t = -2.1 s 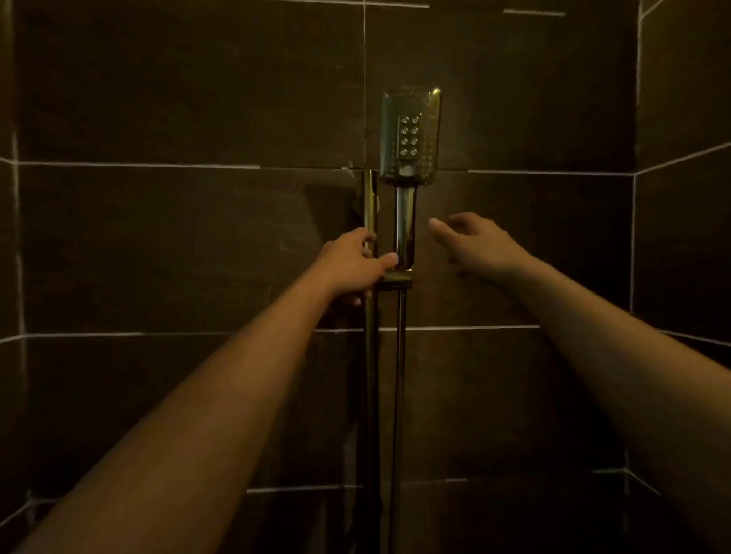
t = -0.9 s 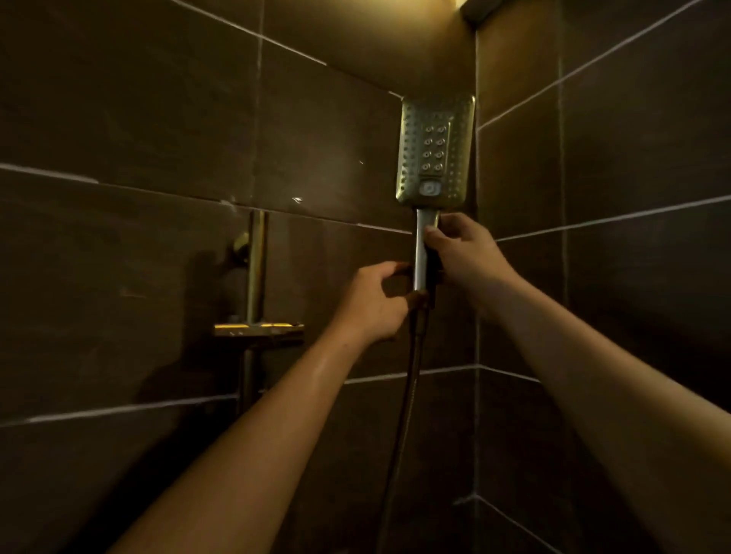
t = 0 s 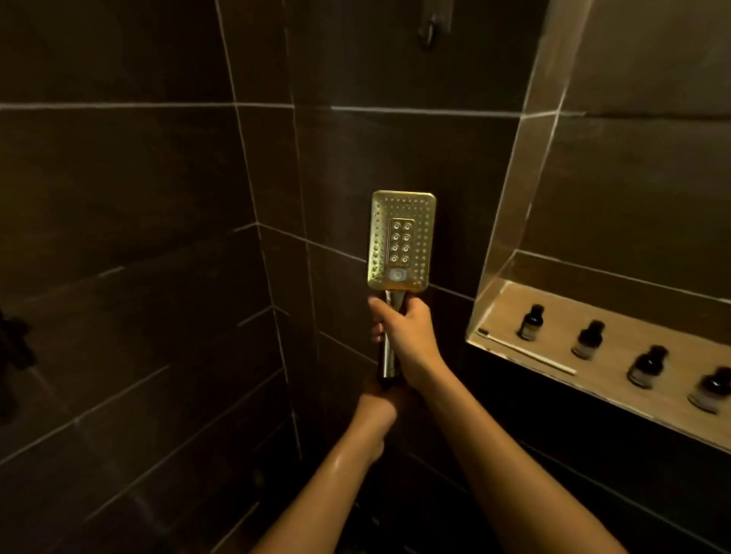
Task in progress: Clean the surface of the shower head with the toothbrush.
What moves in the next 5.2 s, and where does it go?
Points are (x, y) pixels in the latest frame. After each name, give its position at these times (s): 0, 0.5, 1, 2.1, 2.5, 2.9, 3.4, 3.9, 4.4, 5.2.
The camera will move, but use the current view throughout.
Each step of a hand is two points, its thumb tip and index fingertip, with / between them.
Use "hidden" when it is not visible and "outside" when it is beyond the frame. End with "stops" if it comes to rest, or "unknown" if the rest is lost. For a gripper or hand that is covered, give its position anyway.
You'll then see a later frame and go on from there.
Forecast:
rectangular chrome shower head: (399, 268) (418, 306) (370, 308) (270, 282) (250, 292) (235, 288) (239, 289) (245, 284) (248, 289) (221, 291)
metal shower hose: hidden hidden hidden hidden hidden hidden hidden (269, 516) (248, 513) hidden
left hand: (413, 377)/(403, 378) (408, 415)/(410, 424) (359, 406)/(353, 419) (288, 383)/(282, 386) (289, 395)/(293, 395) (285, 391)/(283, 393) (281, 392)/(270, 393) (285, 385)/(288, 381) (267, 383)/(256, 389) (273, 387)/(261, 392)
right hand: (372, 301)/(375, 302) (374, 322)/(381, 335) (336, 330)/(344, 337) (244, 331)/(271, 315) (260, 338)/(247, 331) (257, 333)/(239, 337) (252, 337)/(252, 319) (258, 332)/(243, 324) (230, 323)/(225, 319) (213, 337)/(239, 314)

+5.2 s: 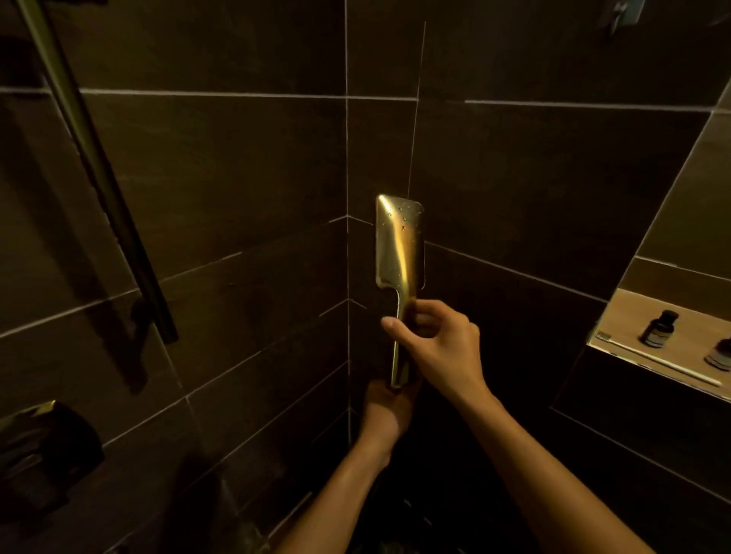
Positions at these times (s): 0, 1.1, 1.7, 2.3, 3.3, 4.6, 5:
rectangular chrome shower head: (400, 274) (415, 282) (406, 274) (405, 269) (435, 270) (419, 270) (394, 269)
left hand: (419, 373)/(406, 378) (415, 378)/(399, 381) (425, 378)/(414, 387) (425, 374)/(413, 387) (426, 378)/(419, 391) (433, 385)/(428, 383) (433, 372)/(417, 374)
right hand: (385, 320)/(401, 298) (388, 324)/(382, 318) (402, 313)/(387, 313) (393, 318)/(393, 312) (389, 326)/(402, 320) (396, 312)/(413, 299) (392, 305)/(390, 307)

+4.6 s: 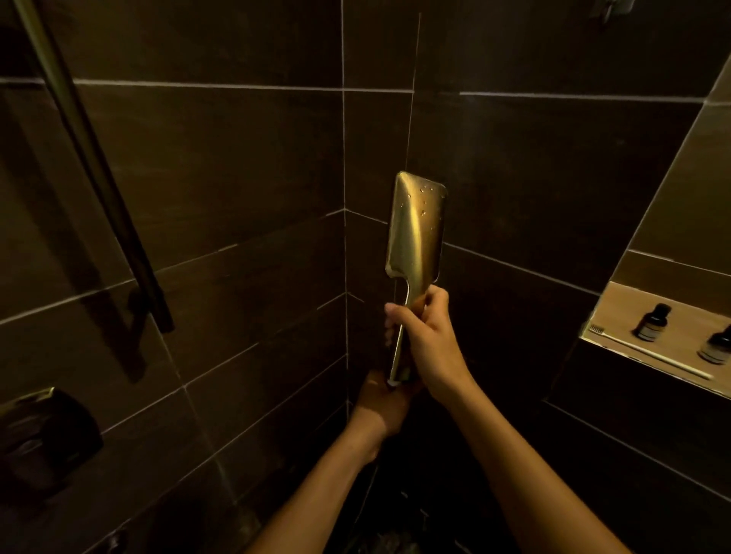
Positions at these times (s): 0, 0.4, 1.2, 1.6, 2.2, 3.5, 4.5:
rectangular chrome shower head: (412, 262) (387, 261) (399, 237) (387, 238) (357, 213) (280, 135) (356, 126)
metal shower hose: (367, 497) (368, 487) (302, 447) (275, 431) (289, 402) (151, 177) (195, 329)
left hand: (425, 375)/(420, 374) (425, 363)/(410, 365) (369, 349)/(359, 346) (325, 338)/(339, 305) (301, 281)/(302, 264) outside (316, 174)/(329, 182)
right hand: (388, 303)/(406, 291) (383, 295)/(382, 297) (394, 270)/(383, 258) (386, 273)/(375, 255) (354, 242)/(343, 231) (269, 177)/(258, 162) (344, 169)/(332, 171)

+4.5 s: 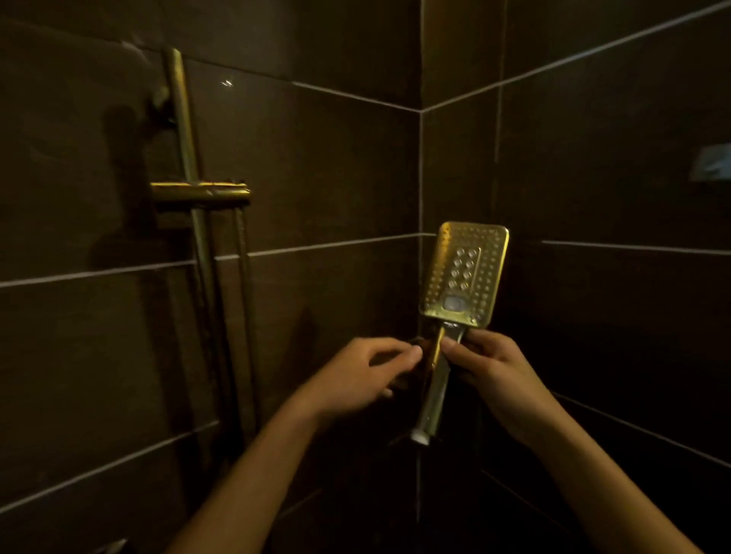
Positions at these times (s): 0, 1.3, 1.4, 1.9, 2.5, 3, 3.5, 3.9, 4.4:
rectangular chrome shower head: (456, 300) outside outside outside outside outside outside outside outside
left hand: (420, 354)/(431, 358) outside outside outside outside outside outside outside outside
right hand: (445, 342)/(430, 341) outside outside outside outside outside outside outside outside

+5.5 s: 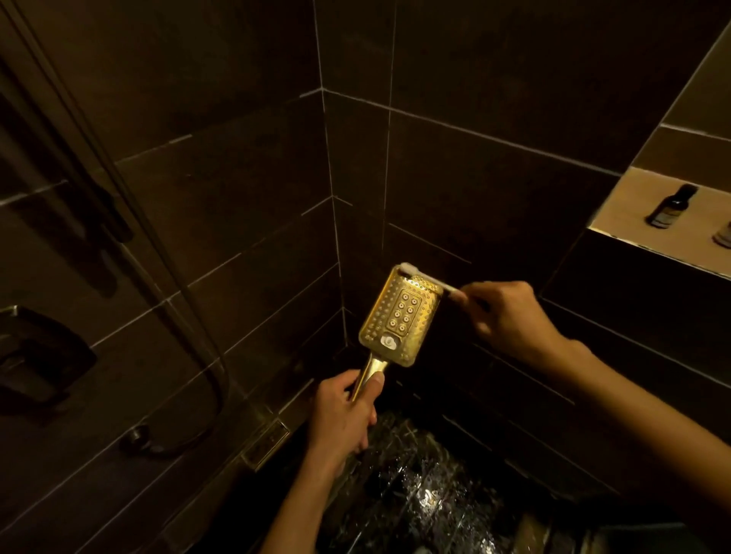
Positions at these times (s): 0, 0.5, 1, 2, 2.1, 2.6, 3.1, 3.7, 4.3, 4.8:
rectangular chrome shower head: (391, 337) (390, 339) (388, 339) (379, 341) (380, 340) (372, 343) (371, 338) (371, 343) (371, 338) (380, 339)
white toothbrush: (445, 287) (442, 292) (447, 300) (431, 331) (453, 292) (430, 346) (432, 356) (440, 328) (443, 294) (438, 296)
left hand: (379, 373)/(383, 386) (380, 376)/(384, 392) (379, 380)/(385, 394) (376, 384)/(384, 399) (378, 383)/(386, 398) (372, 387)/(380, 401) (374, 380)/(380, 397) (374, 385)/(378, 402) (371, 380)/(376, 399) (376, 380)/(383, 393)
right hand: (454, 294)/(451, 300) (452, 297)/(452, 306) (462, 306)/(462, 313) (449, 335)/(449, 339) (466, 298)/(464, 306) (447, 349)/(448, 353) (451, 357)/(447, 360) (458, 332)/(455, 336) (453, 303)/(450, 308) (448, 305)/(449, 313)

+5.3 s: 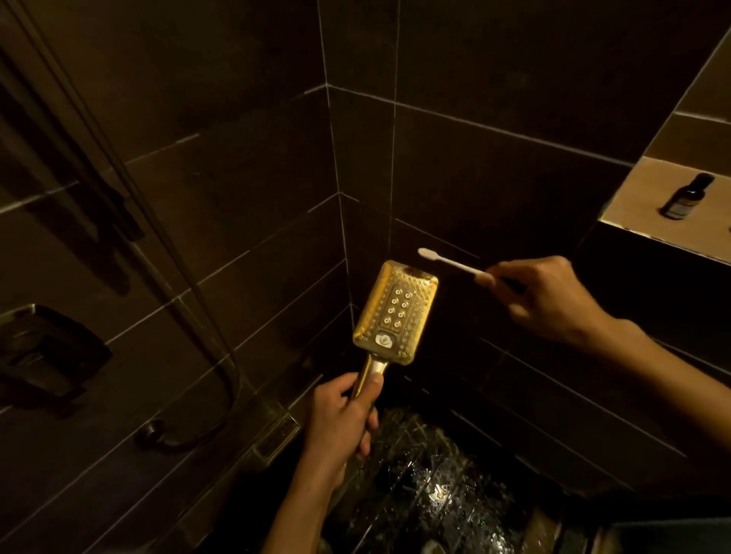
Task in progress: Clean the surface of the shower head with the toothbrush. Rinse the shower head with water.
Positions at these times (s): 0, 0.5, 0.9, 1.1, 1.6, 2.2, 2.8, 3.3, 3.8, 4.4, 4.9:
rectangular chrome shower head: (386, 335) (397, 330) (393, 327) (391, 329) (398, 329) (412, 323) (482, 290) (509, 283) (489, 245) (322, 101) outside
white toothbrush: (465, 268) (446, 288) (414, 329) (424, 300) (460, 276) (481, 346) (664, 229) (669, 226) outside hidden hidden
left hand: (379, 377)/(383, 392) (389, 370)/(393, 384) (384, 366)/(390, 379) (382, 367)/(387, 381) (391, 368)/(394, 385) (412, 366)/(419, 377) (485, 329)/(491, 341) (515, 325)/(518, 334) (489, 305)/(495, 316) (320, 184)/(319, 217) outside
right hand: (486, 274)/(480, 282) (452, 295)/(458, 305) (430, 329)/(433, 335) (435, 304)/(438, 313) (469, 284)/(469, 296) (493, 350)/(498, 362) (677, 242)/(672, 236) (672, 232)/(666, 226) (547, 254)/(522, 256) (309, 146)/(301, 152) outside

